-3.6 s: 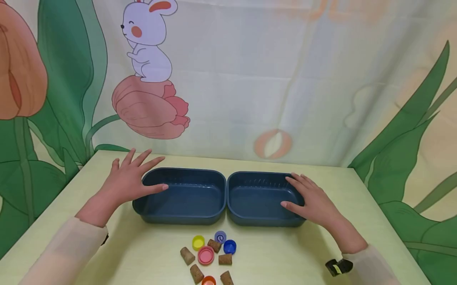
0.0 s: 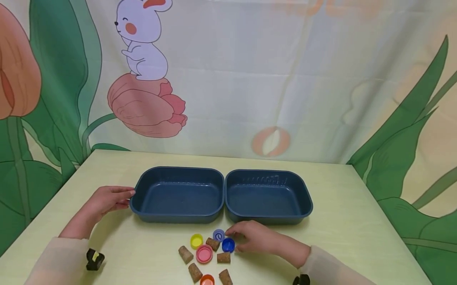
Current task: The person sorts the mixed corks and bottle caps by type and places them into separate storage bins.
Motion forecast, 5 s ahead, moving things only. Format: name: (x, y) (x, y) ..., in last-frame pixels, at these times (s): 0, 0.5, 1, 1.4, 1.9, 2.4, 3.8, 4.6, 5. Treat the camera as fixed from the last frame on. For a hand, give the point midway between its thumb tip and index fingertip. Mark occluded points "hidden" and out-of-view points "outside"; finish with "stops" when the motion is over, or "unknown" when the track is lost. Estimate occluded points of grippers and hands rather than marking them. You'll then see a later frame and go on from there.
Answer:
dark blue bottle cap: (228, 245) (228, 246) (228, 245) (228, 244) (230, 241) (234, 236) (244, 197) (248, 176) (250, 169)
right hand: (226, 231) (225, 232) (225, 232) (225, 232) (226, 230) (229, 226) (238, 192) (242, 172) (244, 165)

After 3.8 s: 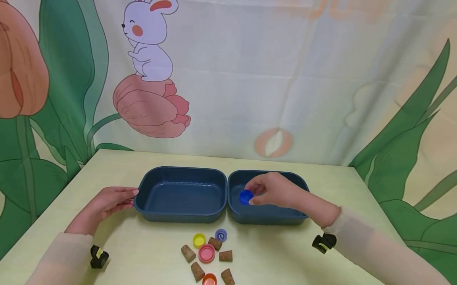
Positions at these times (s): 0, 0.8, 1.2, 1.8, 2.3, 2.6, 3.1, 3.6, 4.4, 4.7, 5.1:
dark blue bottle cap: (246, 197) (250, 176) (253, 169) (253, 169) (251, 177) (250, 180) (246, 187) (248, 190) (247, 194) stops
right hand: (241, 192) (244, 172) (247, 166) (247, 166) (244, 172) (243, 175) (240, 182) (241, 184) stops

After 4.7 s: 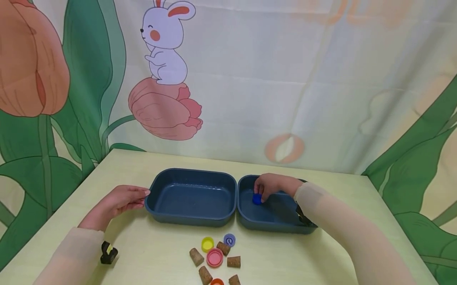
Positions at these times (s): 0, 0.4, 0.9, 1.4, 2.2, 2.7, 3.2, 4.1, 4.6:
right hand: (251, 191) (251, 192) (252, 191) (255, 184) (263, 178) (264, 187) (258, 209) (242, 237) (237, 243)

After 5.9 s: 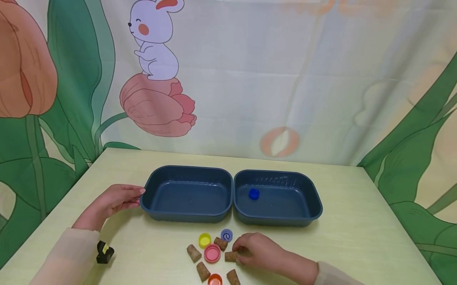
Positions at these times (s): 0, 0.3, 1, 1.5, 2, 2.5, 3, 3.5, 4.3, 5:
brown cork: (231, 256) (231, 257) (235, 250) (235, 229) (232, 216) (226, 196) (222, 179) (218, 166) (209, 150) (196, 156)
right hand: (230, 243) (229, 243) (232, 237) (235, 220) (231, 209) (227, 190) (222, 174) (218, 163) (210, 149) (199, 155)

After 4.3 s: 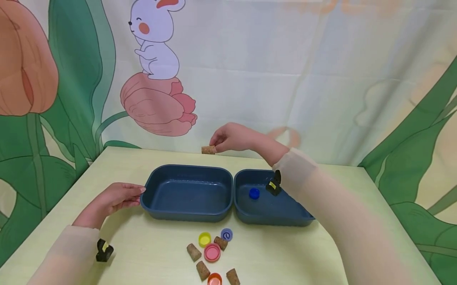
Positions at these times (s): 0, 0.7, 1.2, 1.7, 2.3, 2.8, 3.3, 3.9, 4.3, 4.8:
brown cork: (208, 150) (191, 161) (187, 168) (185, 180) (184, 188) (186, 194) (189, 197) (190, 199) (192, 199) (186, 189)
right hand: (210, 149) (199, 154) (192, 163) (190, 173) (190, 180) (192, 185) (195, 188) (195, 188) (195, 187) (196, 183)

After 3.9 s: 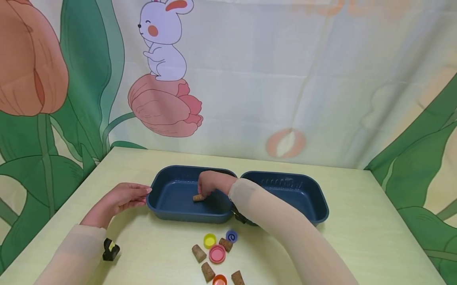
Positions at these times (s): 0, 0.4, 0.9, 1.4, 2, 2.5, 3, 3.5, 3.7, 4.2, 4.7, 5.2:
brown cork: (199, 198) (198, 199) (195, 188) stops
right hand: (200, 189) (200, 189) (201, 184) (204, 176) (212, 163) (227, 168) (241, 182) (245, 204) (246, 214) (244, 238) (239, 258) (235, 267)

